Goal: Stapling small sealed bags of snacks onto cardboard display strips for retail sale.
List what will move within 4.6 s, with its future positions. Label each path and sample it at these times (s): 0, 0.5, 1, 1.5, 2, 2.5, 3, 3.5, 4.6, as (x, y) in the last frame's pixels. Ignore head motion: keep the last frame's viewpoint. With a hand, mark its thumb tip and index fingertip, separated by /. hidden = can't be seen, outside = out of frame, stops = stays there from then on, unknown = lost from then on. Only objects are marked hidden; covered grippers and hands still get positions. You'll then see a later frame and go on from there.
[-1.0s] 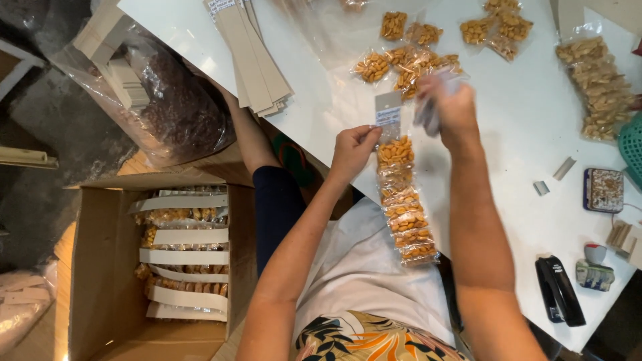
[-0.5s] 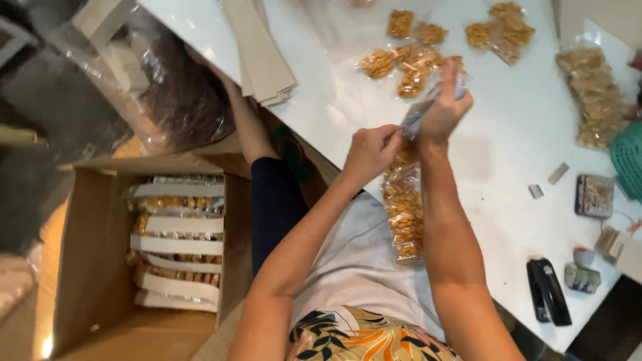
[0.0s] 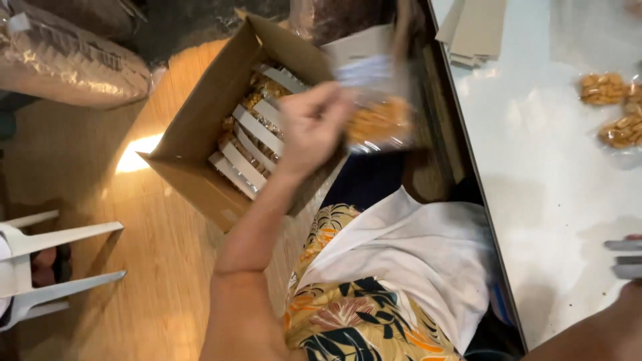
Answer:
cardboard strip filled with snack bags: (376, 112) (287, 107) stops
small grey stapler: (626, 259) (568, 242) outside outside outside outside outside outside outside
long labelled cardboard strip: (481, 25) (481, 25) outside (623, 68) outside outside outside (573, 47) outside
small bag of orange snacks: (622, 131) (622, 131) (622, 131) (541, 180) (552, 182) (560, 192) (563, 192) (513, 171) (531, 187)
small bag of orange snacks: outside outside outside outside outside outside outside outside (536, 180)
left hand: (357, 97)/(366, 99) (450, 47)/(432, 28) (478, 36)/(473, 33) (564, 123)/(561, 119) (582, 166)/(578, 158) (588, 175)/(585, 173) (584, 180)/(584, 177) (525, 145)/(523, 138) (570, 158)/(568, 159)
right hand: outside/(633, 238) (547, 232)/(552, 225) (636, 162)/outside (611, 182)/(617, 173) (598, 176)/(612, 173) outside outside outside outside

